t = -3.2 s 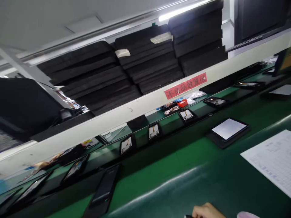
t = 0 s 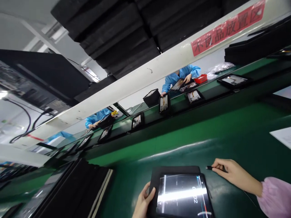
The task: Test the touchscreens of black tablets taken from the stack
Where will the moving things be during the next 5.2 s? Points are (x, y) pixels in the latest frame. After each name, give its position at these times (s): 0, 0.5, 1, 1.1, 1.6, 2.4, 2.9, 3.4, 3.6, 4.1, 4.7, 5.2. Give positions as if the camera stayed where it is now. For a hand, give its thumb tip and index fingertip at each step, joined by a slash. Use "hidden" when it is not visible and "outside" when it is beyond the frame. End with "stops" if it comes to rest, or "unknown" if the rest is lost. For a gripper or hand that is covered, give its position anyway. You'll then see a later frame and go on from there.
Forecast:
black tablet on foam pad: (182, 195) (187, 188) (186, 187) (186, 187) (184, 185) (182, 191) (184, 191) (184, 189) (185, 190) (184, 188) (185, 189) (195, 191)
black cable with plug: (211, 168) (211, 185) (210, 185) (210, 185) (207, 180) (207, 176) (207, 177) (208, 175) stops
left hand: (155, 187)/(155, 179) (154, 189)/(158, 180) (155, 188)/(159, 180) (155, 188)/(159, 181) (161, 196)/(158, 179) (205, 215)/(201, 201) (194, 210)/(196, 209) (196, 215)/(196, 214) (196, 217)/(197, 215) (202, 211)/(195, 195) (201, 208)/(199, 191) outside/(210, 174)
right hand: (213, 168)/(215, 172) (215, 184)/(220, 189) (214, 183)/(219, 189) (214, 185)/(218, 190) (210, 178)/(214, 186) (209, 175)/(212, 181) (210, 176)/(214, 182) (210, 174)/(214, 180) (210, 174)/(215, 181) (210, 173)/(213, 180) (209, 173)/(213, 180) (209, 175)/(209, 178)

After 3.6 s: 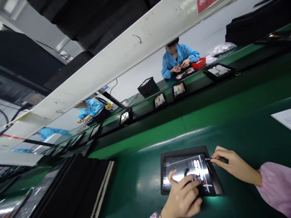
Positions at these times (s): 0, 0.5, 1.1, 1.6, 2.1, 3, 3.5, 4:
black tablet on foam pad: (187, 176) (187, 174) (187, 174) (188, 174) (187, 170) hidden hidden (184, 150)
black cable with plug: (209, 159) (209, 159) (209, 159) (209, 157) (208, 155) (213, 161) (215, 161) (221, 147)
left hand: (199, 198)/(199, 196) (203, 192)/(197, 178) (203, 189)/(200, 174) (214, 198)/(211, 158) (207, 192)/(209, 159) unknown
right hand: (211, 158)/(215, 164) (211, 158)/(213, 164) (210, 158)/(213, 164) (210, 160)/(210, 162) (210, 161)/(211, 164) (215, 163)/(218, 166) (216, 164)/(221, 167) (225, 149)/(225, 153)

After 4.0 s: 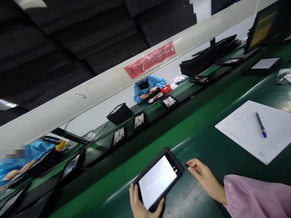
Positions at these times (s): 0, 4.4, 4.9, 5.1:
black tablet on foam pad: (157, 181) (174, 129) stops
black tablet on foam tray: hidden (90, 183) (113, 193) (125, 198)
black cable with plug: (187, 165) hidden (175, 158) (176, 169)
left hand: (158, 188)/(135, 177) (109, 183)/(105, 185) unknown

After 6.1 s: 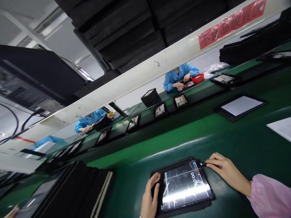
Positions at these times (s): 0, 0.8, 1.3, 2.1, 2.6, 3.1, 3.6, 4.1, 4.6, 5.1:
black tablet on foam tray: (186, 186) (190, 187) (189, 187) (190, 188) (190, 188) (190, 187) (191, 186) (191, 186) (191, 188) (194, 191)
black cable with plug: (204, 164) (208, 163) (209, 165) (208, 166) (207, 166) (208, 166) (209, 165) (208, 166) (209, 166) (225, 152)
left hand: (156, 184)/(157, 175) (162, 183)/(163, 173) (209, 201)/(207, 193) (203, 205)/(203, 201) (208, 216)/(205, 205) (214, 217)/(202, 175) outside/(202, 172) (222, 213)/(206, 167) (232, 214)/(207, 166) (236, 215)/(209, 171)
right hand: (207, 162)/(204, 165) (209, 164)/(205, 162) (211, 157)/(208, 164) (209, 165)/(212, 169) (209, 165)/(211, 170) (209, 165)/(210, 169) (210, 164)/(211, 169) (210, 165)/(209, 168) (212, 164)/(212, 169) (228, 156)/(233, 164)

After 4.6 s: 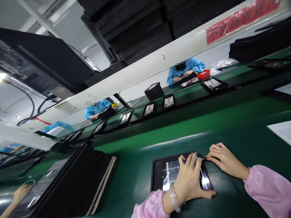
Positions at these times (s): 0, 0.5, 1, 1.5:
black tablet on foam tray: (186, 176) (188, 179) (187, 178) (188, 171)
black cable with plug: (205, 159) (222, 147) (228, 154) hidden
left hand: (220, 200)/(202, 159) (223, 201)/(204, 163) (160, 165)/(159, 155) (161, 171)/(159, 165)
right hand: (207, 157)/(207, 162) (224, 151)/(227, 160) (232, 156)/(229, 155) (203, 154)/(203, 160)

